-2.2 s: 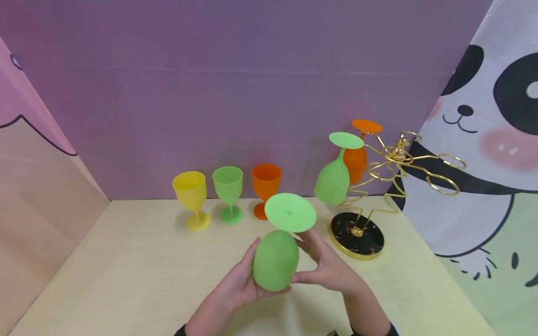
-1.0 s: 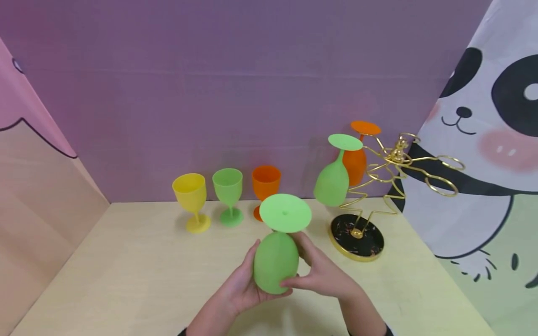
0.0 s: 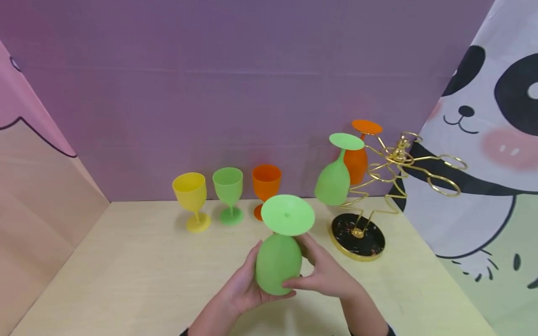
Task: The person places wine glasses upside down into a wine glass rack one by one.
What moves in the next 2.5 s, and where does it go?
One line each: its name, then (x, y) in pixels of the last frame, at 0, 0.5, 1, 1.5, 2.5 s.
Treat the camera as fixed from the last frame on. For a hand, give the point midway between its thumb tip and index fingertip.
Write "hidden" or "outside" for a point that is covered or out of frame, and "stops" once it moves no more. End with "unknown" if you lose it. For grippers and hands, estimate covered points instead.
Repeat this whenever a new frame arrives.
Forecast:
green plastic wine glass: (280, 255) (290, 235) (319, 206) (337, 189) hidden
left hand: (276, 244) (256, 226) (201, 183) (198, 168) unknown
right hand: (284, 254) (296, 237) (323, 204) (340, 191) unknown

